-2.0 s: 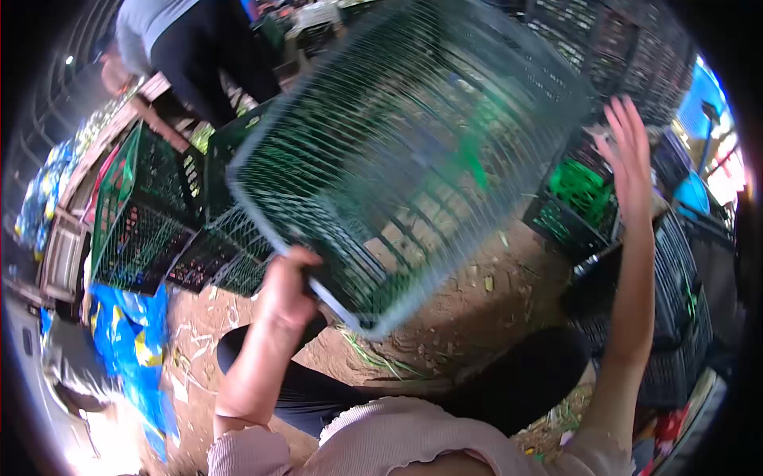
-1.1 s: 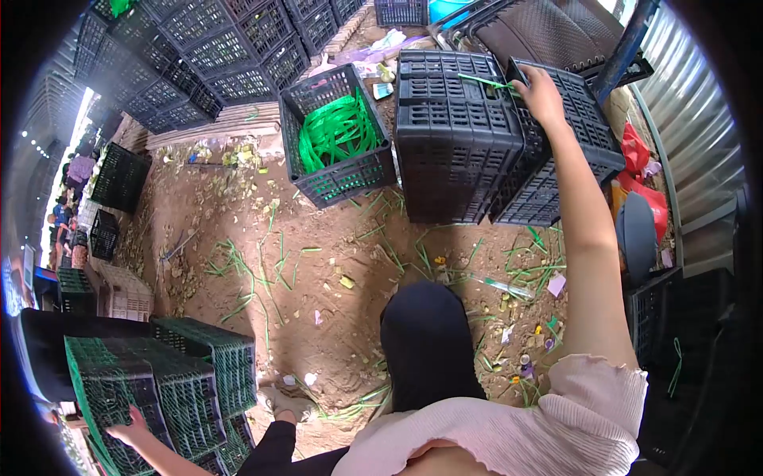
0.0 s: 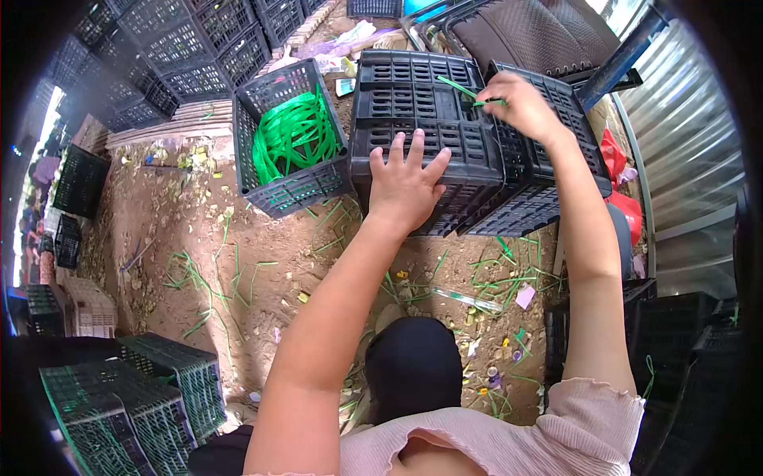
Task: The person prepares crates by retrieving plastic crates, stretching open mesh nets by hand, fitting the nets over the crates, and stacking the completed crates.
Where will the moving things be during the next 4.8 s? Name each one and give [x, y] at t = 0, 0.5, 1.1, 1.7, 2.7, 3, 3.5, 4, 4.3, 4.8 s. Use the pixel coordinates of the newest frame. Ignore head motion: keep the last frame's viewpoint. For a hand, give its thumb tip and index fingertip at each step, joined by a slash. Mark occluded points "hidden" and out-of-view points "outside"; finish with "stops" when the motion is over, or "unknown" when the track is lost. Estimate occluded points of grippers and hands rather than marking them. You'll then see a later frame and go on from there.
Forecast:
black plastic crate: [427, 137] [427, 137] [430, 143] [375, 167] [437, 279] [439, 279] [439, 155] [453, 153] [465, 158] [477, 161]
black plastic crate: [546, 155] [546, 155] [546, 155] [585, 205] [551, 309] [550, 304] [595, 223] [589, 210] stops
green plastic tie strip: [467, 93] [465, 93] [625, 195] hidden [526, 200] [526, 200] hidden hidden hidden hidden
left hand: [441, 185]/[448, 150] [435, 204]/[447, 168] [438, 254]/[452, 216] [371, 325]/[395, 302] [396, 279]/[391, 282] [412, 301]/[415, 288] [357, 221]/[356, 198] [476, 261]/[480, 219] [460, 266]/[466, 221] [517, 270]/[539, 234]

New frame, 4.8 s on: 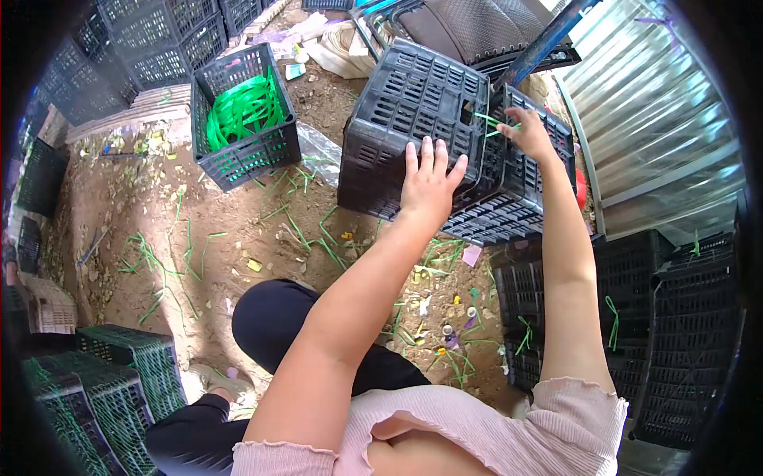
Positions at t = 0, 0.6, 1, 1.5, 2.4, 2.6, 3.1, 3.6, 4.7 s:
black plastic crate: [415, 129] [410, 130] [400, 123] [339, 103] [257, 257] [238, 275] [249, 290] [243, 284] [228, 302]
black plastic crate: [442, 133] [442, 133] [442, 133] [444, 130] [413, 135] stops
green mesh net: hidden hidden hidden hidden hidden hidden [253, 135] [227, 88] [205, 430]
green plastic tie strip: [494, 124] [534, 112] [520, 262] hidden hidden hidden hidden hidden hidden
left hand: [449, 192]/[464, 156] [448, 190]/[455, 147] [447, 178]/[437, 134] [364, 175]/[354, 130] [217, 338]/[213, 338] [187, 348]/[186, 339] [190, 345]/[186, 333] [190, 344]/[182, 332] [151, 468]/[165, 434]

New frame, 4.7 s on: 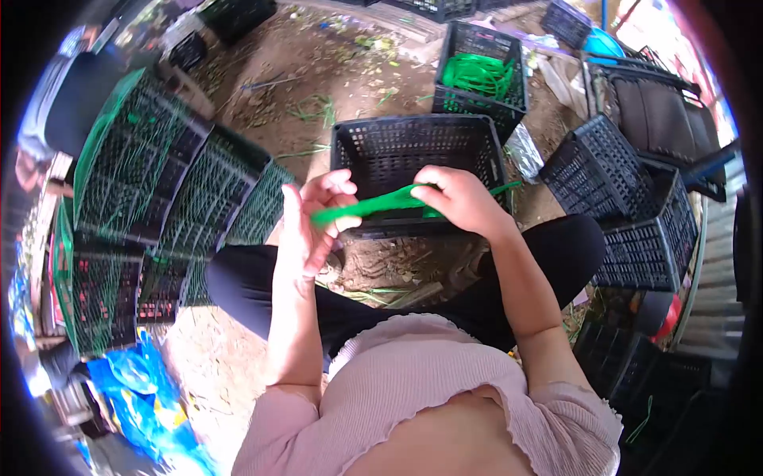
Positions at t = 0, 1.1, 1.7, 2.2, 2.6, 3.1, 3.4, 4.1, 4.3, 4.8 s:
green mesh net: [387, 202] [376, 181] [408, 203] [415, 204] [402, 186] [423, 181] [418, 180] [412, 194] [423, 199] [397, 162]
left hand: [284, 183]/[343, 174] [324, 187]/[331, 190] [386, 220]/[402, 217] [407, 201]/[419, 203] [234, 188]/[232, 202] [323, 170]/[319, 166] [319, 127]/[326, 142] [405, 172]/[400, 172] [392, 208]/[382, 177] [414, 178]/[413, 182]
right hand: [420, 192]/[423, 188] [417, 177]/[413, 176] [425, 141]/[424, 141] [421, 206]/[422, 196] [558, 174]/[553, 172] [557, 133]/[540, 140] [493, 197]/[489, 162] [420, 205]/[429, 173] [456, 174]/[455, 182] [410, 189]/[415, 179]

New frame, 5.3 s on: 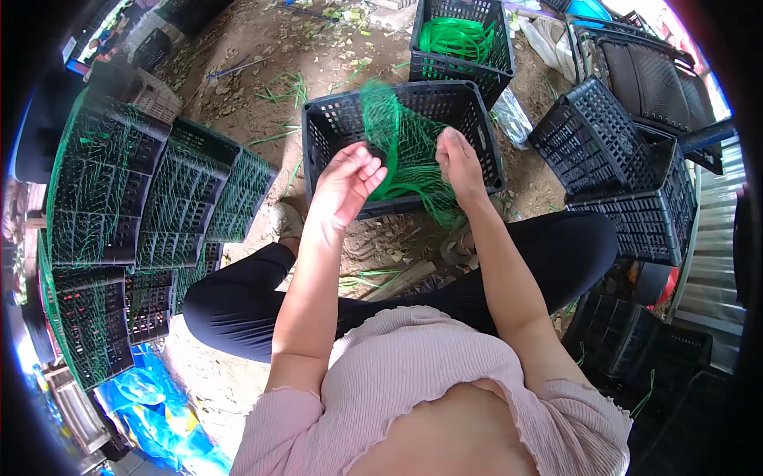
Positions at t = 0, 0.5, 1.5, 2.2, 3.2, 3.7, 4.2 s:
green mesh net: [405, 155] [399, 150] [394, 94] [392, 149] [447, 151] [436, 182] [388, 137]
left hand: [358, 151]/[365, 148] [333, 161]/[342, 153] [175, 130]/[184, 137] [275, 114]/[306, 120] [350, 177]/[354, 167] [329, 218]/[336, 216] [227, 136]/[227, 125]
right hand: [448, 132]/[443, 151] [488, 130]/[480, 132] [599, 104]/[602, 110] [494, 166]/[504, 112] [509, 114]/[504, 120] [540, 140]/[537, 124] [518, 113]/[516, 114]

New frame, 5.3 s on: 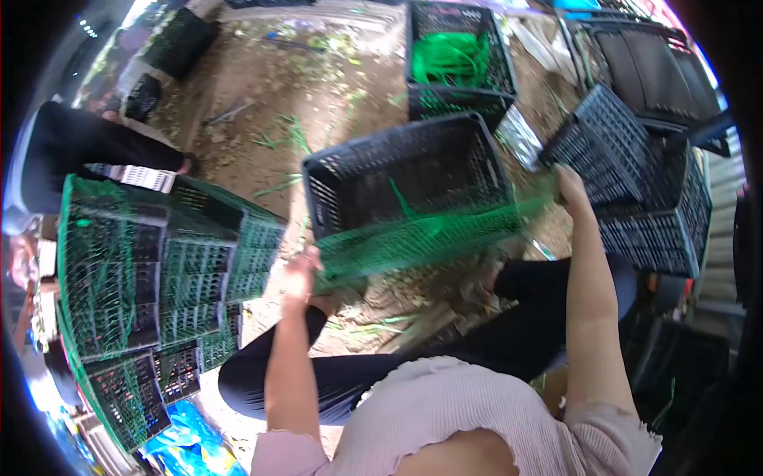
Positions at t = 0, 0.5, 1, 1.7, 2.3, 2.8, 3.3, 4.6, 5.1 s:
black plastic crate: [408, 190] [408, 190] [408, 190] [408, 190] [408, 190] [409, 215] [417, 219] [417, 227] [414, 207]
green mesh net: [429, 232] [405, 151] [392, 176] [414, 220] [406, 250] [411, 226] [420, 229] [414, 218] [410, 196]
left hand: [309, 254]/[317, 266] [288, 155]/[292, 152] [290, 214]/[291, 213] [309, 284]/[313, 286] [350, 345]/[357, 346] [339, 293]/[351, 300] [333, 293]/[345, 296] [318, 222]/[318, 225] [362, 156]/[367, 169]
right hand: [556, 163]/[553, 173] [492, 108]/[508, 114] [497, 143]/[504, 123] [553, 197]/[549, 186] [531, 206]/[523, 195] [532, 221]/[528, 210] [521, 219]/[516, 209] [451, 113]/[449, 116] [453, 113]/[454, 117]

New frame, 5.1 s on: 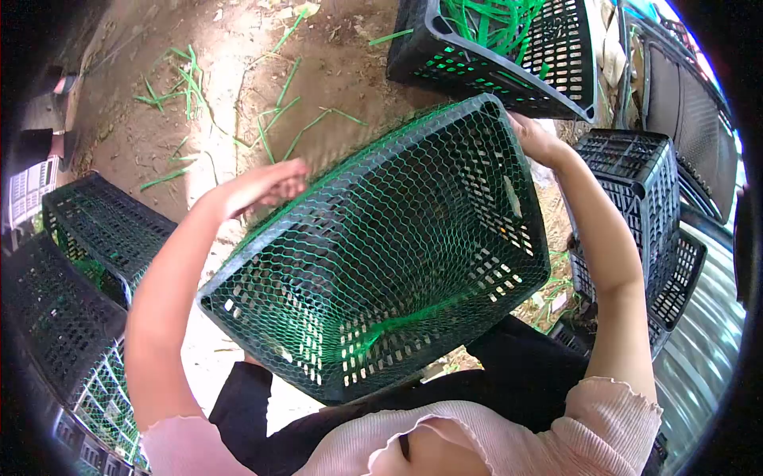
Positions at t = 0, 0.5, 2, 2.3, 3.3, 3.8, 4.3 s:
black plastic crate: [384, 250] [421, 236] [384, 305] outside hidden hidden hidden
green mesh net: [384, 250] [415, 237] [386, 286] outside hidden hidden hidden
left hand: [300, 168]/[307, 179] [417, 164]/[413, 156] [326, 384]/[328, 376] outside unknown
right hand: [496, 114]/[488, 113] [489, 105]/[489, 107] [457, 276]/[445, 267] [692, 330]/[699, 287] unknown

